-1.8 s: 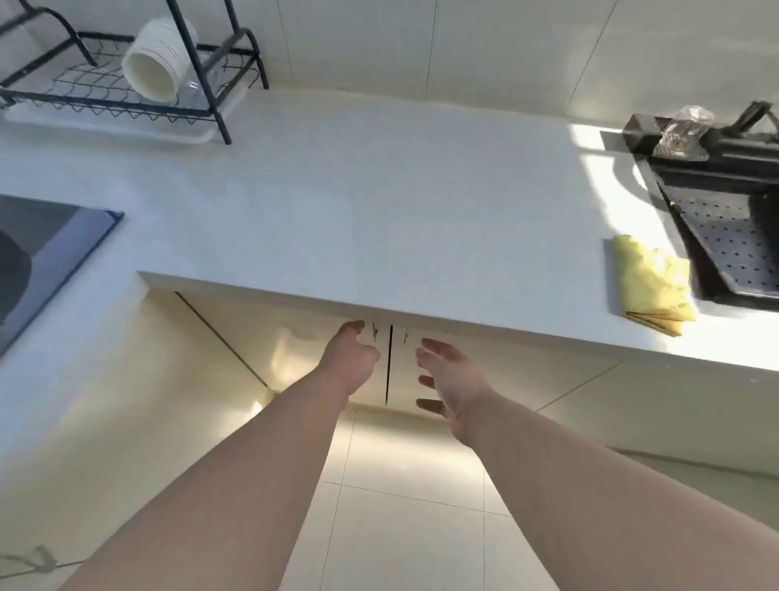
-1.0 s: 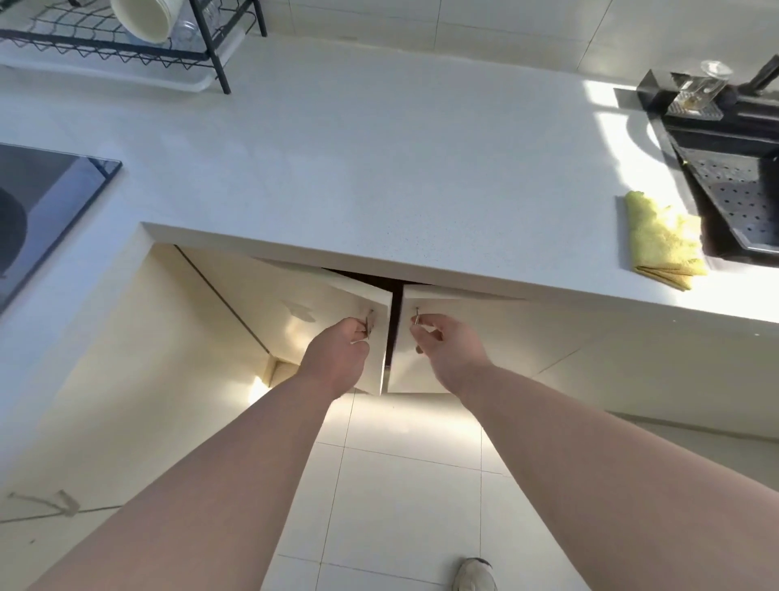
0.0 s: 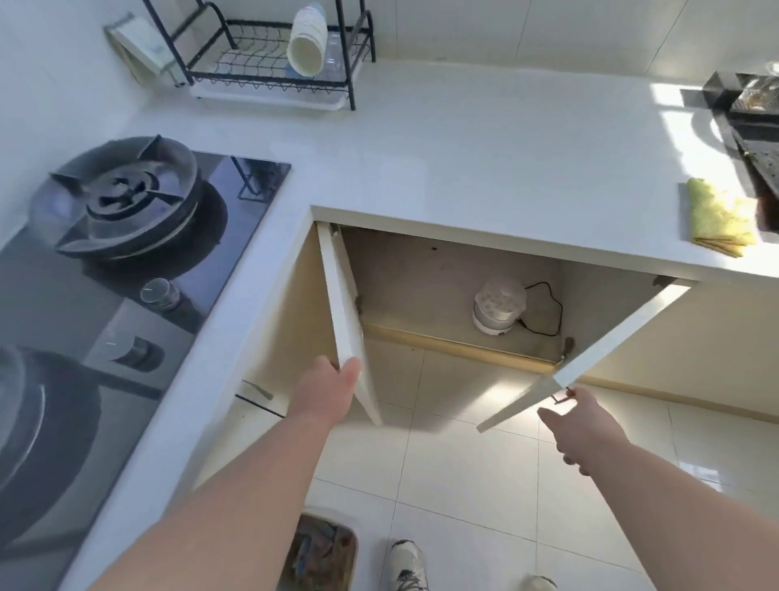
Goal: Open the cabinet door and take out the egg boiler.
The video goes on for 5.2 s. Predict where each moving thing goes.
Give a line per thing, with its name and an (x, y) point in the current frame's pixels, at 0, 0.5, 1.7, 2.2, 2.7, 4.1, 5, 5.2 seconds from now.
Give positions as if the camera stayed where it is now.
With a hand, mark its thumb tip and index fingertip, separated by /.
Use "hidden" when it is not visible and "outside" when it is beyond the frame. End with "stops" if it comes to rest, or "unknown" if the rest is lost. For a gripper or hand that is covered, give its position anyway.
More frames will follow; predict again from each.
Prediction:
cream cabinet door: (347, 317) (323, 326) (309, 321) stops
cream cabinet door: (578, 363) (577, 350) (621, 384) (623, 362) stops
black power plug with cord: (522, 323) (522, 323) (522, 323) (522, 323) (522, 323) (522, 323) (531, 308) (547, 316)
left hand: (348, 360)/(337, 383) (286, 375)/(288, 390) (519, 402)/(477, 395) (544, 377)/(530, 400) (482, 291)/(471, 307) (453, 315)/(454, 319) (454, 322)/(457, 326) (452, 314)/(454, 318)
right hand: (547, 412)/(566, 398) (548, 393)/(557, 390) outside/(768, 502) (750, 393)/(724, 374) (631, 325)/(625, 324) (527, 325)/(522, 330) (530, 312)/(531, 315) (538, 313)/(533, 314)

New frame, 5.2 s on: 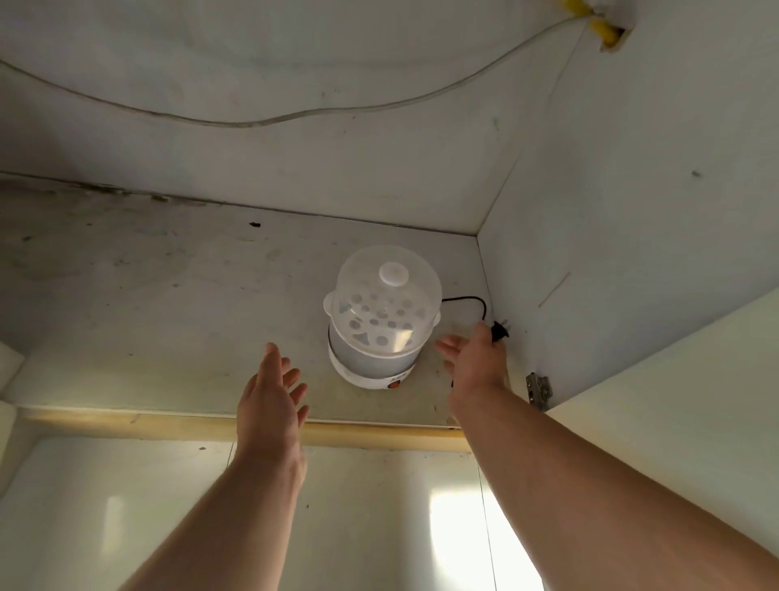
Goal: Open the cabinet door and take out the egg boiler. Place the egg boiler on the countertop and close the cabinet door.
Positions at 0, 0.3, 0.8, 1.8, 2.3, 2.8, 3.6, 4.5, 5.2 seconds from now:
white egg boiler with clear lid: (382, 317) (382, 317) (383, 318) (280, 359) hidden hidden hidden hidden hidden
black power plug with cord: (498, 331) (481, 323) (465, 323) (445, 344) hidden hidden hidden hidden hidden
left hand: (273, 349)/(291, 359) (308, 297)/(306, 321) (336, 304)/(342, 325) (125, 375)/(195, 389) unknown
right hand: (477, 327)/(467, 332) (462, 292)/(445, 317) (436, 297)/(424, 328) (386, 301)/(383, 366) unknown

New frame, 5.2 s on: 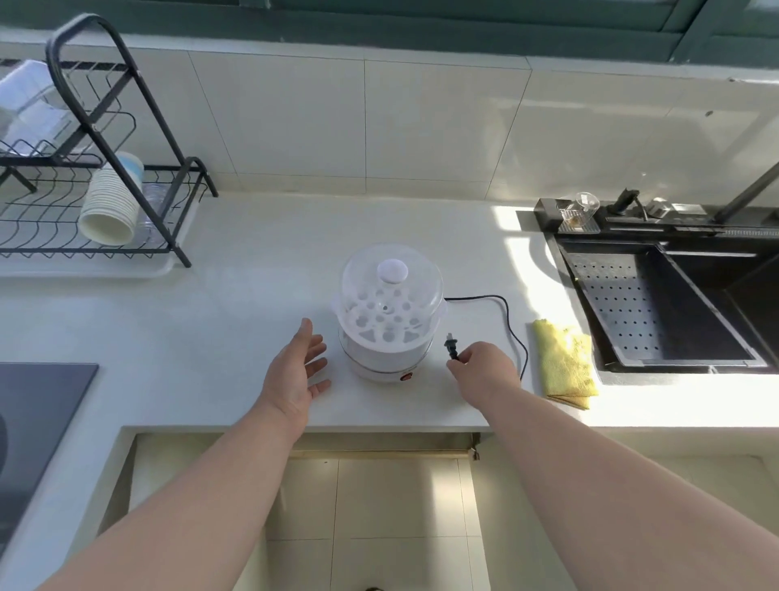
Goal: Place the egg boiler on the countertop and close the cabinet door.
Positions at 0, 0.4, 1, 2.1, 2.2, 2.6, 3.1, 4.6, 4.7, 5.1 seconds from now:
cream cabinet door: (164, 465) (164, 465) (164, 465) (224, 504) (236, 499) (268, 456) (271, 441) hidden (281, 459) (281, 459)
cream cabinet door: (509, 530) (509, 530) (509, 530) (509, 530) (509, 530) (509, 530) (509, 530) (514, 540) (506, 538) (482, 515)
left hand: (306, 321)/(325, 337) (303, 336)/(320, 351) (284, 404)/(293, 410) outside (175, 589)/outside (285, 503)/(281, 506) (308, 443)/(308, 431) unknown
right hand: (456, 364)/(464, 378) (448, 371)/(461, 373) (515, 401)/(497, 410) (422, 425)/(405, 438) (425, 422)/(406, 437) (499, 437)/(477, 447) (553, 476)/(526, 484) (551, 572)/(559, 582) (541, 568)/(551, 579) (487, 538)/(496, 541)

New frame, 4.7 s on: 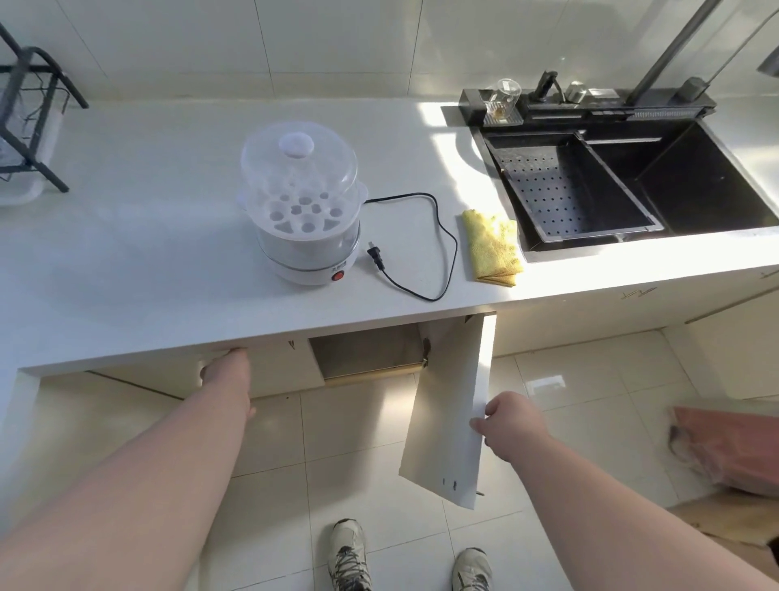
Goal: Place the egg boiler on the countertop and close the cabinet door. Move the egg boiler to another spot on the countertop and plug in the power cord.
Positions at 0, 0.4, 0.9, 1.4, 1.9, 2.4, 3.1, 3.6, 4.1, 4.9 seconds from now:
cream cabinet door: (450, 408) (427, 394) (376, 354) (373, 351) (373, 351) (373, 351) hidden hidden hidden hidden
white egg boiler with clear lid: (304, 205) (304, 205) (304, 205) (304, 205) (304, 205) (304, 205) (304, 205) (304, 205) (307, 201) (420, 93)
black power plug with cord: (376, 256) (376, 256) (376, 256) (376, 256) (376, 256) (375, 256) (372, 261) (399, 210) (373, 217) (475, 168)
left hand: (244, 349)/(237, 362) (236, 355)/(241, 375) (209, 367)/(225, 380) (205, 368)/(218, 382) (218, 329)/(230, 341) (188, 242)/(210, 268) (203, 220)/(228, 247) (224, 184)/(268, 222) (245, 181)/(278, 205) (358, 38)/(382, 99)
right hand: (480, 424)/(488, 429) (432, 410)/(440, 411) (371, 339)/(369, 350) (362, 345)/(365, 348) (378, 309)/(374, 322) (390, 268)/(395, 281) (384, 257)/(392, 258) (376, 183)/(374, 219) (361, 159)/(343, 208) (492, 36)/(458, 120)

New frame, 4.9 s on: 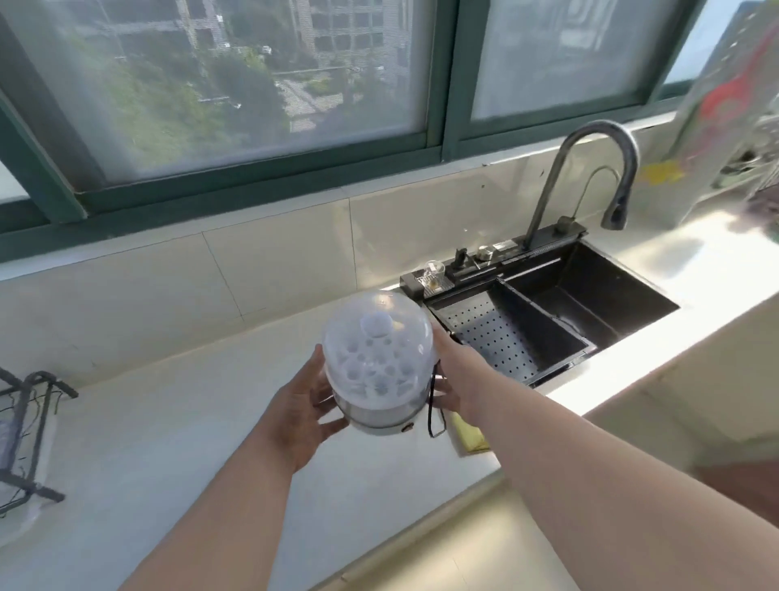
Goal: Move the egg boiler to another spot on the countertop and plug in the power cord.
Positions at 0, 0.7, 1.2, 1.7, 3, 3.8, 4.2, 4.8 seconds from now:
white egg boiler with clear lid: (380, 361) (663, 330) outside outside outside outside outside outside
black power plug with cord: (436, 372) (714, 360) outside outside outside outside outside outside
left hand: (326, 345)/(350, 360) (652, 297)/(641, 326) outside outside outside outside outside outside
right hand: (419, 313)/(412, 352) outside/(713, 330) outside outside outside outside outside outside

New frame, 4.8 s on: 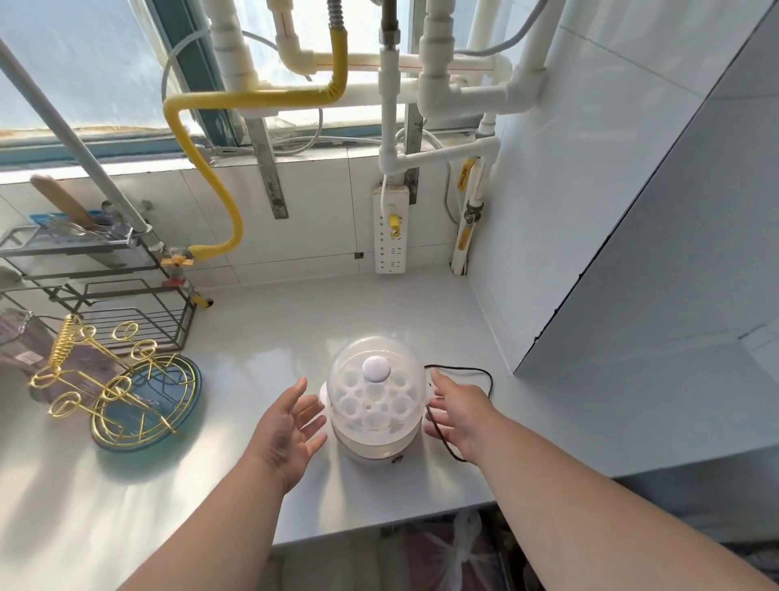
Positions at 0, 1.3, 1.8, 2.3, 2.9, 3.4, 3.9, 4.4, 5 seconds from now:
black power plug with cord: (431, 396) (466, 295) (430, 277) (406, 259) (402, 253) (399, 249) (399, 249) (399, 250) (397, 257)
left hand: (309, 380)/(323, 398) (337, 256)/(334, 261) (365, 227)/(355, 209) (377, 215)/(379, 189) (385, 209)/(378, 191) (385, 208)/(376, 195) (382, 211)/(377, 194) (381, 209)/(377, 193) (351, 235)/(330, 209)
right hand: (428, 374)/(424, 393) (462, 305)/(462, 316) (427, 284)/(430, 296) (404, 263)/(411, 271) (403, 260)/(408, 269) (403, 256)/(405, 266) (404, 255)/(405, 263) (399, 254)/(405, 262) (421, 264)/(423, 279)

